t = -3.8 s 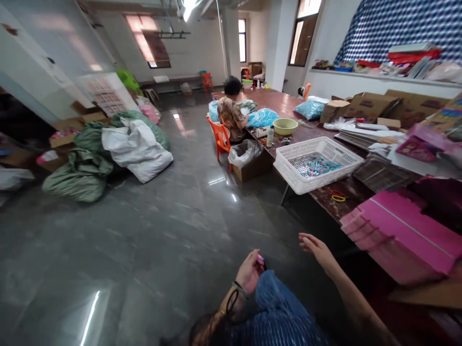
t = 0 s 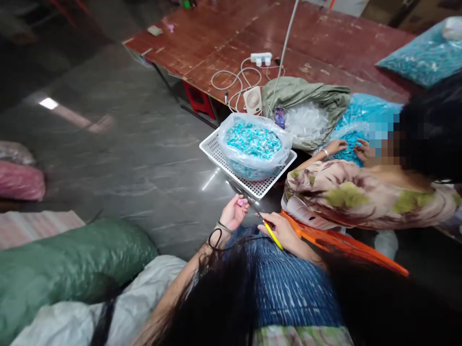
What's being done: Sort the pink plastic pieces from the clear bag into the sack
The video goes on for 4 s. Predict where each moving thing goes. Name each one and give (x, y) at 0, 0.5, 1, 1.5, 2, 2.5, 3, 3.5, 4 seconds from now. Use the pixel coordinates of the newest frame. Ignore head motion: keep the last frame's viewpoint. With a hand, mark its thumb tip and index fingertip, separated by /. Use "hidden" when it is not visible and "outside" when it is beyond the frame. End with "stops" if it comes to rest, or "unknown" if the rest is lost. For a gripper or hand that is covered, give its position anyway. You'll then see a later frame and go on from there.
small pink plastic piece: (240, 202) (249, 164) (261, 147) (264, 132) (261, 130) (261, 132) (257, 129) (258, 126) (257, 121)
scissors with yellow and red handles: (263, 221) (257, 185) (289, 157) (253, 127) (251, 126) (255, 127) (264, 119) stops
left hand: (242, 195)/(243, 198) (247, 160)/(249, 163) (261, 146)/(260, 142) (266, 130)/(259, 133) (265, 128)/(258, 131) (264, 129)/(261, 132) (260, 124)/(259, 127) (259, 121)/(258, 123) (260, 117)/(257, 120)
right hand: (259, 229)/(257, 218) (254, 197)/(256, 193) (284, 163)/(290, 161) (247, 138)/(258, 128) (245, 139)/(259, 128) (248, 137)/(261, 130) (257, 142)/(258, 148) (268, 131)/(256, 143) (268, 126)/(255, 136)

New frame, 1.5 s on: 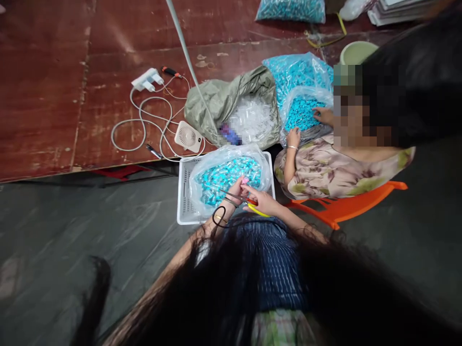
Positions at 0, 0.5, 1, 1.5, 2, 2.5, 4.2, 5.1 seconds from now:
small pink plastic piece: (245, 180) (240, 180) (242, 182) (235, 181) (235, 180) (231, 178) (219, 178) (210, 182)
scissors with yellow and red handles: (248, 203) (243, 202) (247, 199) (262, 199) (259, 198) (251, 191) (241, 191) (228, 197)
left hand: (244, 175)/(243, 186) (241, 174)/(239, 184) (241, 175)/(243, 183) (232, 174)/(236, 178) (231, 174)/(234, 178) (230, 171)/(231, 178) (214, 176)/(217, 175) (203, 180)/(211, 177)
right hand: (244, 209)/(241, 186) (240, 208)/(240, 183) (242, 205)/(243, 182) (262, 209)/(261, 206) (265, 194)/(256, 205) (255, 183)/(248, 199) (247, 181)/(239, 203) (230, 190)/(228, 204)

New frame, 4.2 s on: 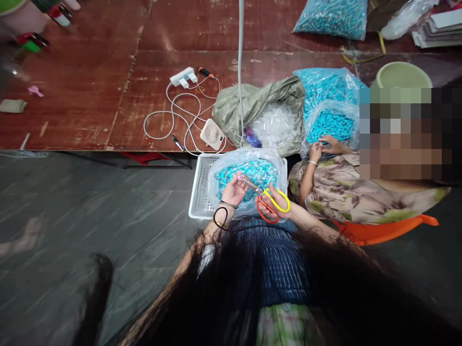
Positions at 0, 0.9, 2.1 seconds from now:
small pink plastic piece: (240, 177) (230, 180) (230, 179)
scissors with yellow and red handles: (261, 193) (247, 197) (256, 195)
left hand: (235, 174)/(239, 174) (224, 176)/(232, 175) (229, 178)/(226, 175)
right hand: (268, 185)/(256, 205) (251, 191)/(244, 204) (254, 202)/(259, 198)

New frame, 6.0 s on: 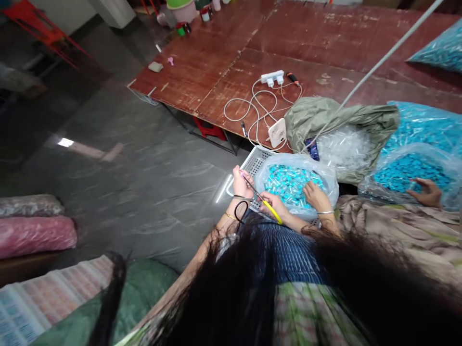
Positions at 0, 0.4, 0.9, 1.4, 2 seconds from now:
small pink plastic piece: (242, 172) (226, 176) (260, 174) (282, 178) hidden
scissors with yellow and red handles: (261, 199) (267, 200) (278, 201) (305, 210) (317, 216)
left hand: (238, 167)/(243, 177) (224, 169)/(227, 176) (258, 169)/(260, 174) (282, 175)/(283, 172) unknown

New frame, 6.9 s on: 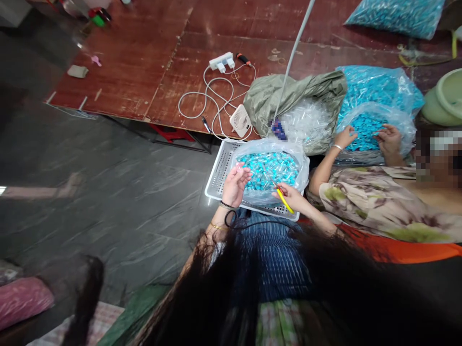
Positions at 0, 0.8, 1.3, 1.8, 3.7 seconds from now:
small pink plastic piece: (239, 166) (246, 172) (251, 178) (247, 174) (248, 171)
left hand: (242, 168)/(241, 164) (239, 165)/(246, 172) (247, 169)/(252, 176) (243, 168)/(250, 172) (248, 174)/(246, 167)

